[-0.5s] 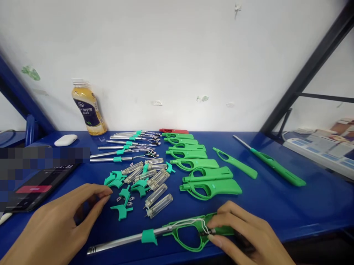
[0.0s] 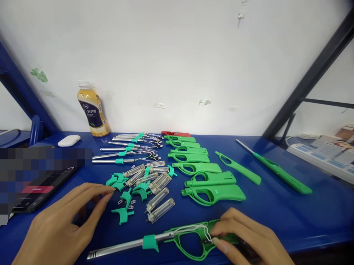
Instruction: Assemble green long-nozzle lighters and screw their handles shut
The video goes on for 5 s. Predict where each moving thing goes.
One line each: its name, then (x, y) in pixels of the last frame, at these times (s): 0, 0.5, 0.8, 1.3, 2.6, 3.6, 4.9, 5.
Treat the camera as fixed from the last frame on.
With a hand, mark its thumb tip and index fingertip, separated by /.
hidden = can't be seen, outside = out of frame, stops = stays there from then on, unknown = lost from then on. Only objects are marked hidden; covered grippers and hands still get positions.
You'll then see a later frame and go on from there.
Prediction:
metal nozzle with teal collar and wires: (139, 243) (139, 243) (139, 243) (139, 243) (139, 243) (142, 239) (135, 236) (135, 236)
teal plastic trigger: (123, 214) (123, 214) (123, 214) (123, 214) (123, 214) (187, 243) (199, 237) (199, 237)
small screwdriver with red and clear handle: (248, 252) (248, 252) (248, 251) (247, 251) (248, 251) (247, 251) (241, 253) (241, 252)

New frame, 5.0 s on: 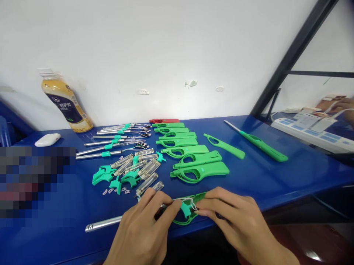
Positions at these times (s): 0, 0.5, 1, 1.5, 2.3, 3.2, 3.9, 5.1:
green lighter handle base half: (194, 206) (195, 206) (193, 206) (194, 206) (194, 206) (195, 207) (195, 207) (194, 225)
metal nozzle with teal collar and wires: (127, 219) (127, 221) (125, 221) (126, 219) (125, 220) (124, 228) stops
small screwdriver with red and clear handle: (220, 216) hidden hidden hidden hidden hidden (235, 196) (231, 173)
left hand: (162, 210)/(180, 200) (162, 211)/(180, 200) (161, 210)/(178, 200) (156, 207)/(178, 198) (169, 214)/(180, 204) (175, 216)/(181, 210) (166, 218)/(176, 203) (119, 191)/(128, 192)
right hand: (203, 210)/(197, 210) (202, 206)/(199, 209) (199, 209)/(197, 210) (200, 208)/(196, 208) (199, 210)/(197, 209) (201, 217)/(196, 216) (233, 196)/(221, 180) (182, 221)/(171, 171)

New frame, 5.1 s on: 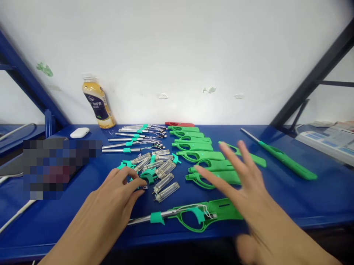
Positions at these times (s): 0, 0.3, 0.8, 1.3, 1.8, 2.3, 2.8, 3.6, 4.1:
clear gas tank: (168, 191) (165, 194) (172, 191) (194, 156) (187, 164) (184, 165) (183, 164) (176, 164) (223, 160)
small metal valve lever: hidden hidden hidden (157, 157) (173, 159) (172, 163) (173, 165) (170, 165) (224, 160)
left hand: (140, 185)/(146, 187) (143, 183)/(145, 189) (143, 184)/(146, 187) (156, 159)/(159, 161) (170, 158)/(172, 162) (174, 159)/(165, 160) (176, 156)/(162, 163) (183, 161)/(147, 179) (199, 188)/(200, 190)
right hand: (200, 222)/(192, 172) (174, 191)/(171, 190) (173, 184)/(176, 184) (199, 160)/(191, 157) (194, 169)/(183, 159) (191, 167)/(180, 160) (196, 163)/(179, 158) (202, 167)/(177, 163) (224, 174)/(230, 176)

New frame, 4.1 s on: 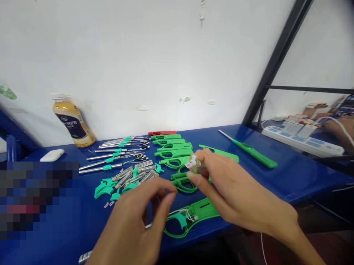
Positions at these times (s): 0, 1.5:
green lighter handle base half: (193, 216) (186, 219)
clear gas tank: (196, 165) (203, 228)
small metal valve lever: (190, 166) (195, 238)
right hand: (190, 178)/(196, 180) (191, 213)/(191, 221)

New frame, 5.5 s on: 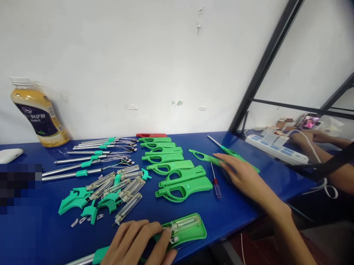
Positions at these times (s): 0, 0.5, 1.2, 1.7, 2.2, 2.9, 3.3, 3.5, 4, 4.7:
green lighter handle base half: hidden hidden (162, 244) (159, 248) (160, 248) (160, 249) (163, 249) (165, 246) (166, 249) (170, 258)
metal nozzle with teal collar and wires: hidden hidden (90, 259) (83, 263) (87, 262) (88, 264) (90, 264) (88, 264) (90, 263) hidden
teal plastic trigger: hidden hidden (149, 244) (149, 246) (150, 246) (150, 248) (153, 248) (154, 246) (156, 249) (162, 258)
green lighter handle cover half: (212, 159) (214, 156) (203, 203) (165, 238) (165, 239) (165, 240) (167, 240) (168, 238) (171, 241) (177, 247)
right hand: (221, 165)/(213, 157) (216, 165)/(213, 156) (238, 209)/(207, 195) (203, 236)/(171, 229) (199, 228)/(170, 226) (199, 227)/(171, 228) (195, 237)/(170, 230) (202, 240)/(170, 228) (203, 247)/(171, 232) (200, 258)/(175, 229)

